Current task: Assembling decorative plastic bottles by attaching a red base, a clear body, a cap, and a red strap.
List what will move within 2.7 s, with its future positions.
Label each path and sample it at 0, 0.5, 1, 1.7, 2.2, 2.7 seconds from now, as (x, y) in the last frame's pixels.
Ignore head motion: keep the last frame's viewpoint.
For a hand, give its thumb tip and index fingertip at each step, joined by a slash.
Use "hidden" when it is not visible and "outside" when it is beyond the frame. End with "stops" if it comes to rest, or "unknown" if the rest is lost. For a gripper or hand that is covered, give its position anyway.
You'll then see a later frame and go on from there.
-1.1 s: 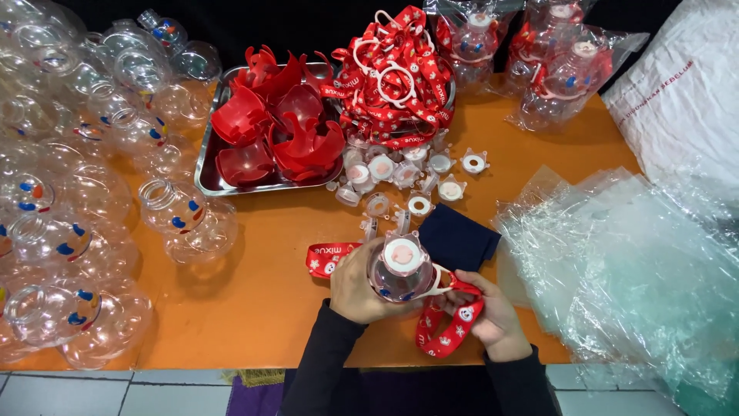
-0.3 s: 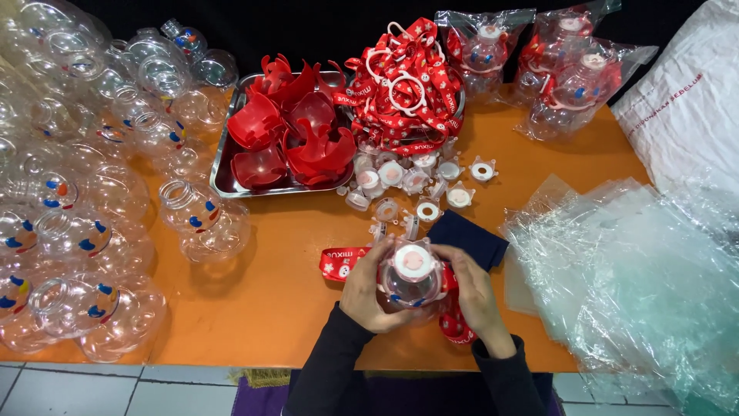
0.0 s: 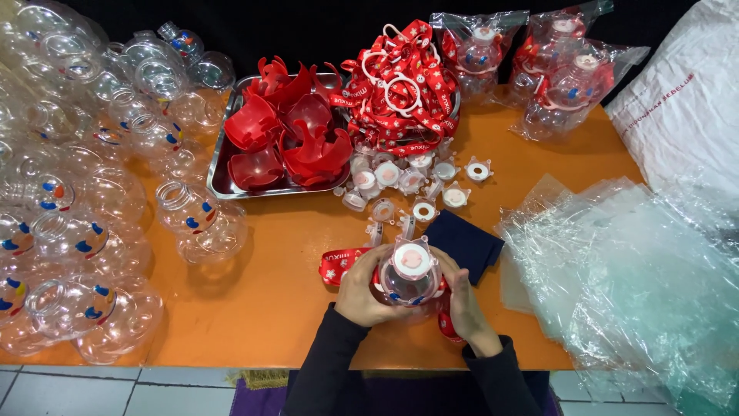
clear bottle with white cap: (409, 278) (402, 274) (406, 276) (409, 270) (416, 272) (449, 257)
red printed strap with white ring: (445, 303) (444, 295) (444, 298) (442, 295) (437, 299) (390, 257)
left hand: (420, 311)/(393, 253) (419, 301)/(390, 240) (425, 315)/(394, 241) (425, 309)/(384, 246) (421, 311)/(391, 245) (363, 269)/(352, 250)
right hand: (468, 268)/(411, 253) (440, 286)/(438, 254) (446, 282)/(445, 271) (449, 278)/(454, 236) (404, 297)/(440, 242) (465, 272)/(466, 247)

